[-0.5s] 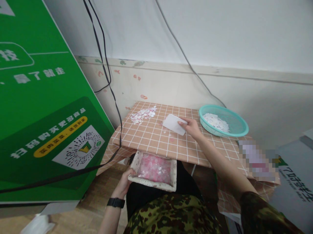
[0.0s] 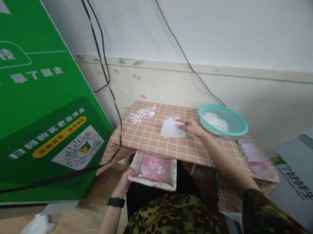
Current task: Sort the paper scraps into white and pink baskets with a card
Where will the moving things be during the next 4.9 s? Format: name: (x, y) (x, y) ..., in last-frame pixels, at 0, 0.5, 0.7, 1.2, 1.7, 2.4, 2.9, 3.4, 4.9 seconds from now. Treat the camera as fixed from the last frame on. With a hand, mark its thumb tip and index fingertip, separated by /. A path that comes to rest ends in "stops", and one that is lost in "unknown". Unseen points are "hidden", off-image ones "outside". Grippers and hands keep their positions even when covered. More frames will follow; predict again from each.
white plastic card: (173, 129) (183, 133) (180, 136) (171, 138) (168, 143) (181, 121) (179, 120) (184, 126) (182, 125)
rectangular fabric basket with pink lining: (154, 170) (154, 170) (154, 170) (154, 170) (153, 170) (153, 171) (154, 170) (157, 171) (169, 174)
right hand: (179, 126)/(175, 122) (188, 130)/(186, 126) (185, 133)/(184, 128) (176, 135)/(173, 129) (173, 139)/(169, 134) (186, 120)/(184, 116) (185, 119)/(182, 114) (187, 122)/(184, 117) (187, 122)/(183, 118)

